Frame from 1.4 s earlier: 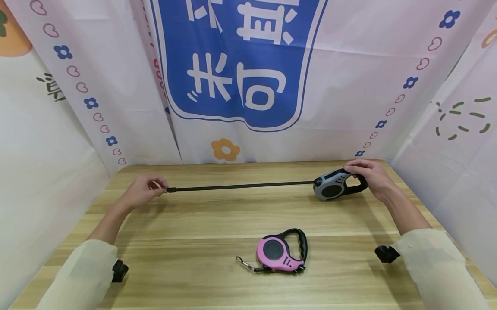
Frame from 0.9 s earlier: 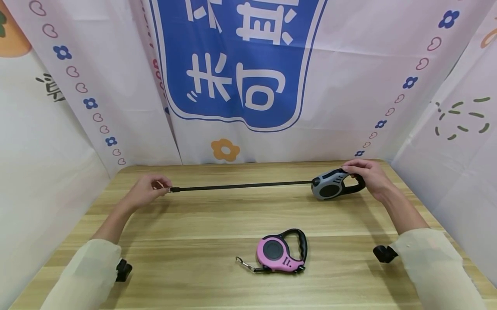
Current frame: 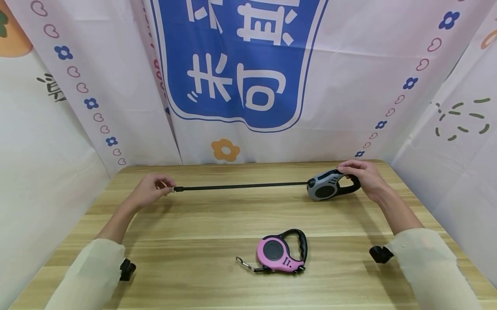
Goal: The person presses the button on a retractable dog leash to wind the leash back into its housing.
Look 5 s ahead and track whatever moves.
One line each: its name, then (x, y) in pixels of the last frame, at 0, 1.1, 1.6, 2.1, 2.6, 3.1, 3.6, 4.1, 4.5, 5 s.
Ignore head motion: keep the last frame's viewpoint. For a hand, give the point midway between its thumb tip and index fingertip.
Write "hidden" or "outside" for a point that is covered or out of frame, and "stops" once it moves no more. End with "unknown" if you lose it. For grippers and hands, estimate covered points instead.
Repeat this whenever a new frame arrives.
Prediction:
gray and black retractable dog leash: (328, 186) (320, 185) (317, 185) (313, 186) (310, 185) (307, 186) (304, 186) (302, 184) stops
left hand: (167, 188) (171, 187) (174, 187) (175, 187) (176, 187) (179, 187) (183, 187) (186, 187) (188, 189) (192, 190)
right hand: (332, 167) (323, 168) (320, 168) (315, 168) (312, 168) (309, 169) (307, 169) (306, 167) (302, 167) (300, 167)

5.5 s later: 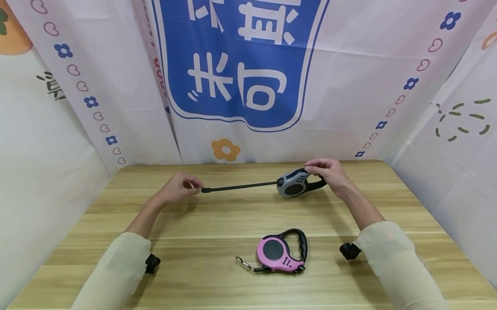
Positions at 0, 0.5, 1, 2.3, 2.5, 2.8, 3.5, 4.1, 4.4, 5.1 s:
gray and black retractable dog leash: (297, 183) (294, 184) (292, 184) (288, 184) (287, 185) (285, 185) (284, 184) (282, 184) stops
left hand: (194, 190) (196, 190) (195, 189) (203, 188) (204, 188) (204, 189) (208, 188) (210, 187) (212, 187) (216, 188)
right hand: (298, 167) (295, 168) (292, 167) (290, 167) (289, 168) (287, 169) (286, 169) (284, 168) stops

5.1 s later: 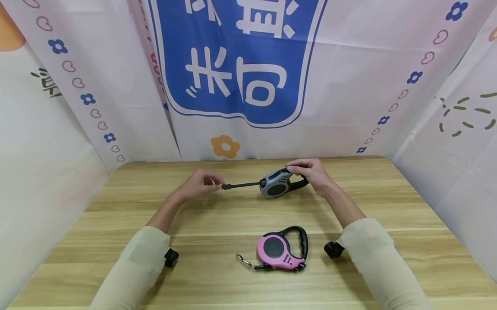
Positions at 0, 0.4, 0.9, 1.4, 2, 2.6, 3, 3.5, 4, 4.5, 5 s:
left hand: (215, 186) (218, 186) (221, 186) (224, 185) (227, 186) (229, 185) (233, 186) (236, 186) (237, 186) stops

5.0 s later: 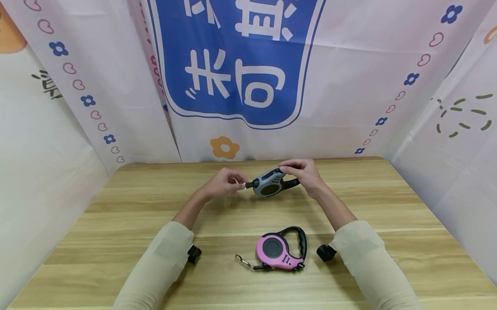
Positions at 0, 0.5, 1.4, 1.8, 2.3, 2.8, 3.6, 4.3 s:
gray and black retractable dog leash: (273, 183) (273, 183) (275, 184) (275, 181) (270, 179) (268, 180) (271, 185) (273, 194)
left hand: (239, 186) (240, 186) (238, 183) (223, 186) (210, 188) (204, 188) (200, 190) (198, 192)
right hand: (274, 167) (275, 167) (277, 166) (277, 164) (273, 162) (271, 164) (279, 178) (279, 196)

